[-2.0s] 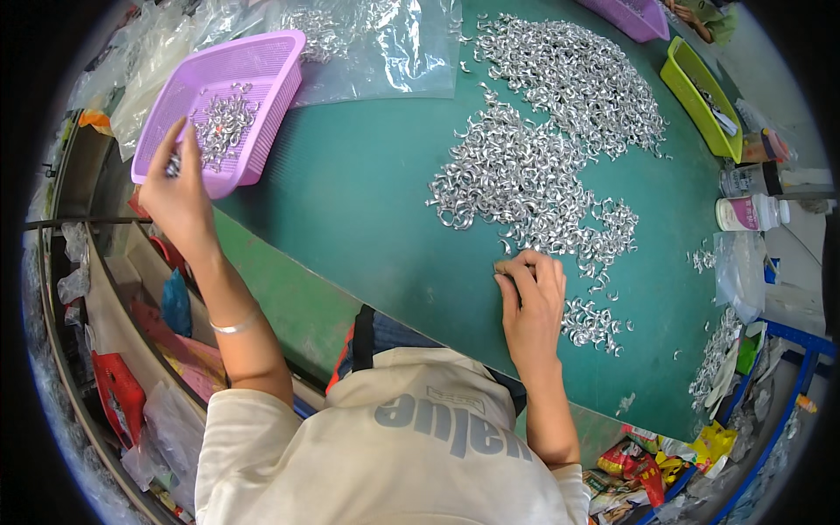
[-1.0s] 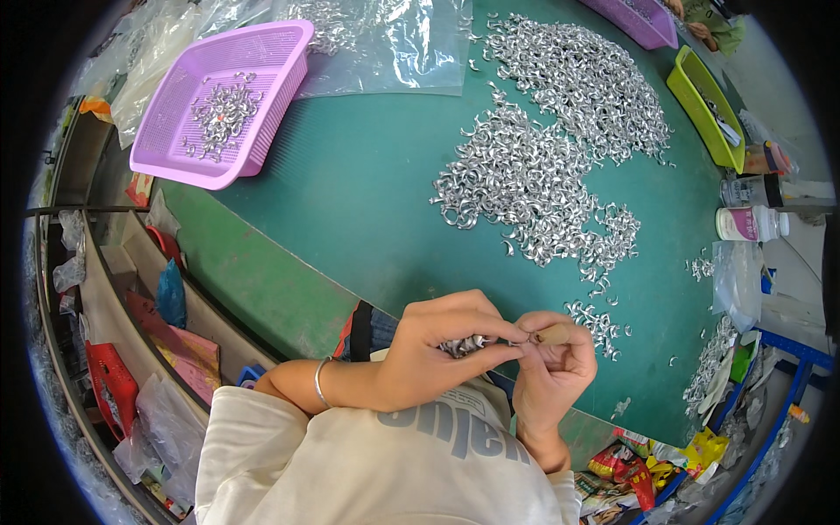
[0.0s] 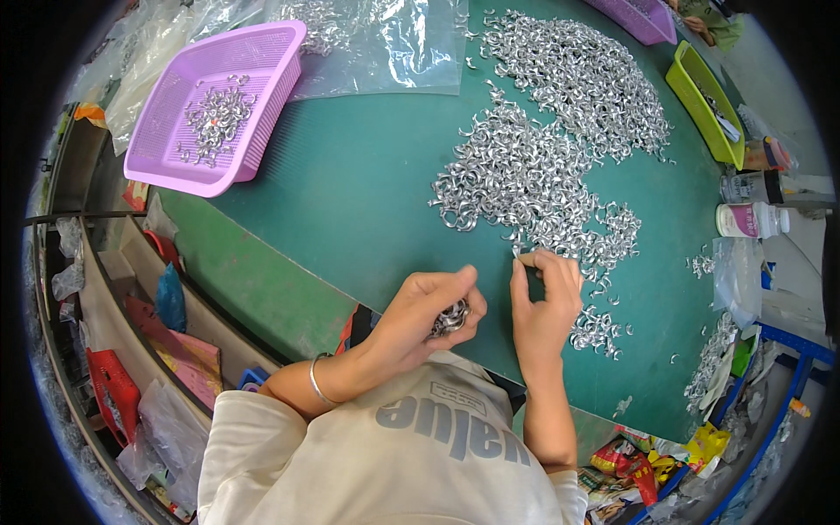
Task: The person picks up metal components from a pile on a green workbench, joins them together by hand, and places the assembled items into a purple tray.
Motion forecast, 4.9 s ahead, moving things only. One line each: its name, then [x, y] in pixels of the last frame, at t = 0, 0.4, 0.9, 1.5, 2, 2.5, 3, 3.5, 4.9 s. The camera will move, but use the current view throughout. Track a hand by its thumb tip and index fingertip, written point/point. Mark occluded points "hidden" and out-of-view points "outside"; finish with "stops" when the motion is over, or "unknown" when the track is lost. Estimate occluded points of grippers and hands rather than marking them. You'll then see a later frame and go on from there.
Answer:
handful of curved silver metal pieces: [450, 319] [459, 306] [457, 325] [182, 160] [444, 300] [448, 321] [448, 329] [453, 333] [449, 321]
curved silver metal piece: [516, 252] [510, 307] [516, 330] hidden hidden hidden hidden hidden hidden
curved silver metal piece: hidden [505, 261] [505, 261] [506, 261] [521, 309] [512, 326] [514, 335] [517, 344] hidden
left hand: [468, 276]/[481, 309] [495, 311]/[501, 306] [495, 336]/[508, 325] [199, 124]/[193, 113] [487, 315]/[495, 294] [494, 332]/[509, 315] [497, 341]/[511, 324] [500, 348]/[508, 335] [480, 290]/[491, 308]
right hand: [521, 267]/[527, 259] [511, 319]/[517, 311] [505, 338]/[527, 319] [502, 265]/[513, 249] [529, 319]/[523, 298] [517, 335]/[519, 319] [515, 339]/[522, 328] [519, 341]/[524, 331] [542, 272]/[544, 256]

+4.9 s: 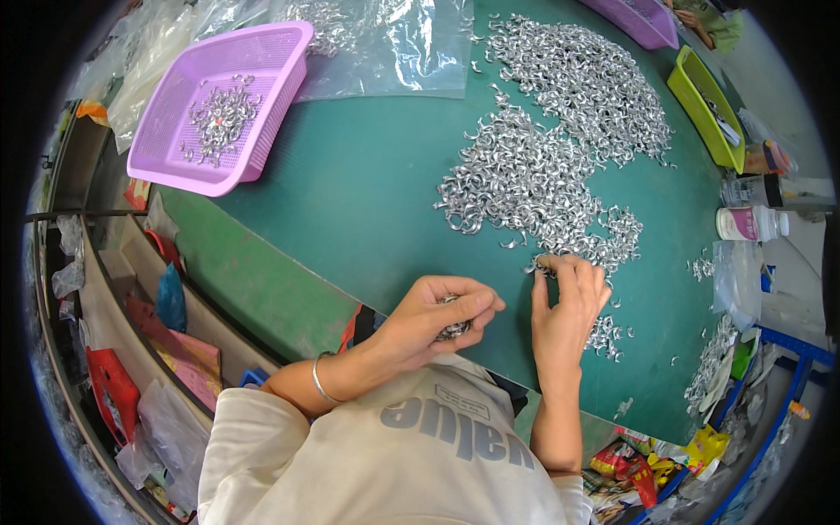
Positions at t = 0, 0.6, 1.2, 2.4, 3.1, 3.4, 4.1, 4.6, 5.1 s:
handful of curved silver metal pieces: [454, 323] [457, 303] [459, 328] [467, 320] [449, 288] [459, 311] [453, 327] [154, 157] [430, 304]
curved silver metal piece: [539, 269] [510, 306] [522, 335] [520, 330] hidden hidden hidden hidden hidden
curved silver metal piece: hidden hidden hidden hidden [513, 286] [514, 317] [519, 329] hidden hidden
left hand: [486, 293]/[496, 310] [497, 312]/[502, 290] [505, 344]/[508, 332] [500, 334]/[509, 339] [487, 288]/[498, 284] [499, 320]/[509, 308] [497, 336]/[510, 322] [175, 124]/[169, 120] [461, 268]/[476, 276]
right hand: [546, 275]/[548, 259] [513, 313]/[519, 305] [515, 343]/[535, 319] [542, 315]/[552, 299] [518, 299]/[525, 290] [513, 331]/[522, 315] [518, 341]/[538, 326] [538, 289]/[559, 255] [558, 294]/[565, 281]

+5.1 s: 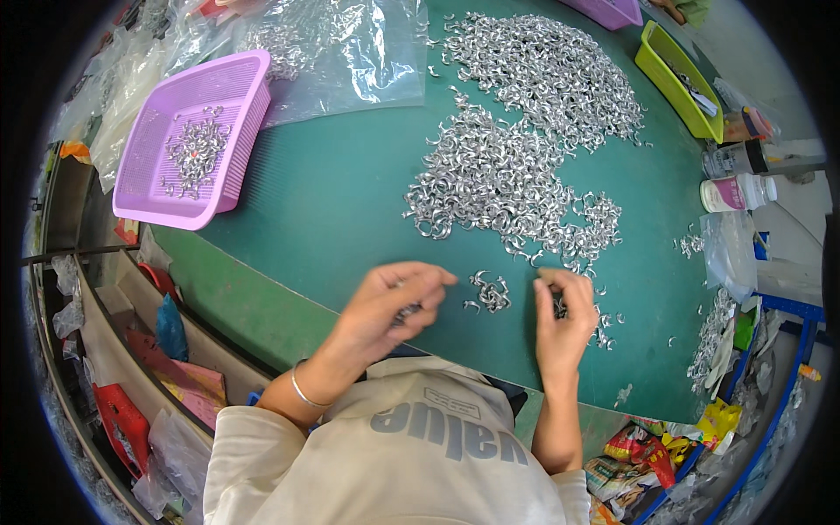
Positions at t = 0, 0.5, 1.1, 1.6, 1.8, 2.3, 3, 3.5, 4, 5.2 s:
handful of curved silver metal pieces: [407, 312] [446, 330] [456, 325] [455, 324] [459, 319] [464, 332] [461, 354] [467, 337] [469, 352] [480, 324]
curved silver metal piece: hidden hidden hidden [546, 276] [537, 307] [525, 334] [524, 341] [527, 348] [509, 342] hidden
left hand: [433, 274]/[449, 280] [467, 293]/[476, 323] [491, 314]/[502, 322] [491, 312]/[499, 319] [497, 327]/[502, 317] [507, 339]/[511, 324] [506, 354]/[514, 337] [507, 349]/[507, 338] [496, 332]/[500, 338] [521, 332]/[522, 323]
right hand: [538, 289]/[544, 275] [548, 281]/[555, 266] [546, 264]/[550, 252] [549, 287]/[553, 268] [535, 314]/[546, 294] [516, 344]/[528, 325] [522, 346]/[527, 321] [515, 353]/[528, 333] [536, 337]/[543, 320] [532, 342]/[549, 323]

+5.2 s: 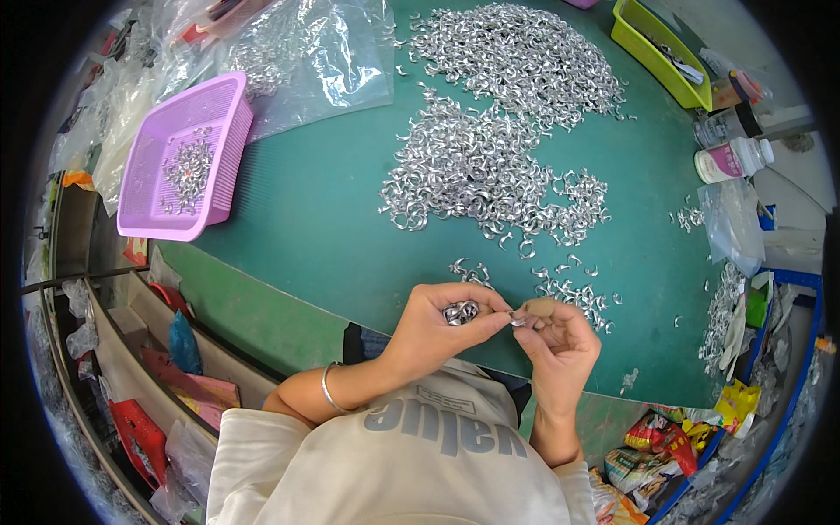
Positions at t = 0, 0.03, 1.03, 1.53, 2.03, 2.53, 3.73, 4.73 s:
handful of curved silver metal pieces: [459, 312] [460, 312] [456, 342] [452, 302] [451, 313] [452, 323] [455, 343] [558, 291]
curved silver metal piece: [516, 319] [517, 320] [484, 321] hidden hidden hidden hidden hidden
curved silver metal piece: hidden hidden hidden [525, 275] [507, 315] [512, 328] [477, 321] hidden
left hand: [501, 317]/[504, 309] [501, 318]/[503, 311] [480, 325]/[501, 329] [486, 297]/[495, 305] [496, 320]/[495, 309] [496, 331]/[497, 323] [475, 324]/[484, 337] [589, 297]/[596, 286]
right hand: [515, 327]/[531, 307] [515, 327]/[530, 308] [525, 314]/[541, 299] [520, 290]/[528, 266] [509, 329]/[511, 309] [509, 334]/[517, 310] [573, 312]/[577, 299] [609, 313]/[601, 301]

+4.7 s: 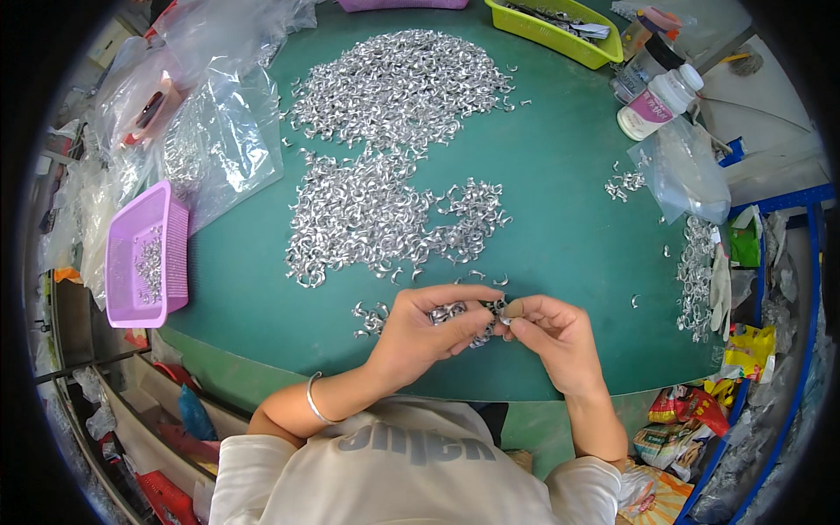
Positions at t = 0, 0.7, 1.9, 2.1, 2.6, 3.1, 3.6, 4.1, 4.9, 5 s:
handful of curved silver metal pieces: [448, 314] [429, 354] [421, 329] [435, 334] [399, 307] [363, 292] [398, 299] [429, 296] [442, 345] [440, 353]
curved silver metal piece: [505, 319] [494, 353] hidden hidden hidden hidden hidden hidden hidden hidden
curved silver metal piece: hidden hidden [539, 307] [499, 331] [472, 269] hidden hidden hidden hidden hidden
curved silver metal piece: hidden hidden hidden hidden hidden hidden hidden [615, 223] [509, 346] [508, 352]
left hand: [482, 313]/[494, 298] [473, 358]/[479, 346] [461, 331]/[469, 317] [475, 336]/[482, 318] [430, 304]/[435, 297] [396, 285]/[404, 282] [432, 295]/[441, 293] [468, 298]/[476, 291] [488, 353]/[495, 340] [487, 361]/[495, 346]
right hand: [515, 322]/[503, 312] [490, 365]/[502, 349] [536, 312]/[534, 297] [500, 339]/[504, 320] [477, 268]/[479, 252] [505, 98]/[500, 87] [625, 208]/[627, 197] [617, 229]/[612, 224] [515, 357]/[514, 336] [515, 361]/[513, 343]

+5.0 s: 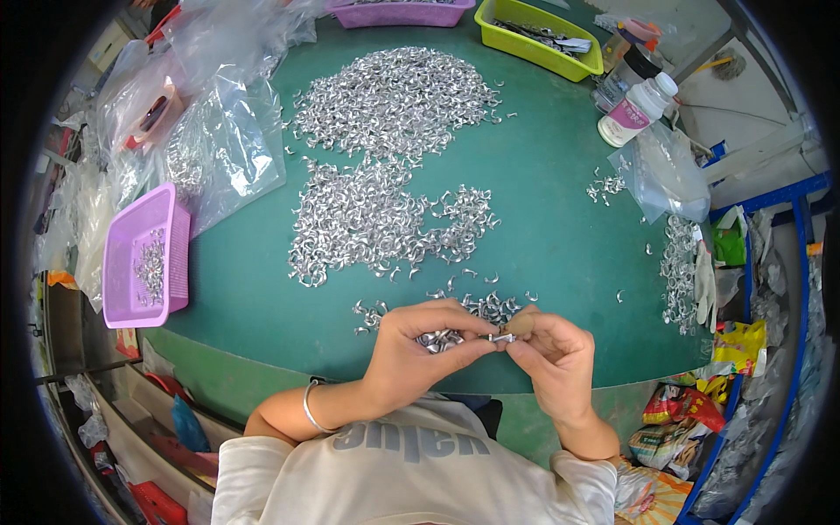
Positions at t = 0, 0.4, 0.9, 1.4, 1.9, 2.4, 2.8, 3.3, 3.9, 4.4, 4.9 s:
handful of curved silver metal pieces: [440, 340] [440, 348] [441, 345] [442, 344] [409, 329] [413, 339] [425, 331] [421, 344] [425, 339] [422, 360] [426, 348]
curved silver metal piece: hidden hidden hidden hidden hidden hidden [476, 331] [477, 341] [482, 347] [451, 352] hidden
left hand: [483, 346]/[490, 332] [483, 353]/[491, 338] [483, 351]/[493, 337] [483, 342]/[491, 334] [418, 287]/[426, 317] [436, 309]/[451, 316] [461, 332]/[467, 321] [462, 346]/[466, 329] [464, 343]/[469, 344] [443, 340]/[454, 349] [453, 322]/[465, 331]
right hand: [509, 346]/[507, 328] [508, 353]/[507, 336] [505, 355]/[512, 337] [514, 342]/[514, 331] [609, 204]/[613, 201] [493, 287]/[495, 272] [488, 335]/[474, 320] [478, 347]/[475, 332] [482, 349]/[482, 338] [508, 333]/[509, 323] [533, 308]/[538, 298]

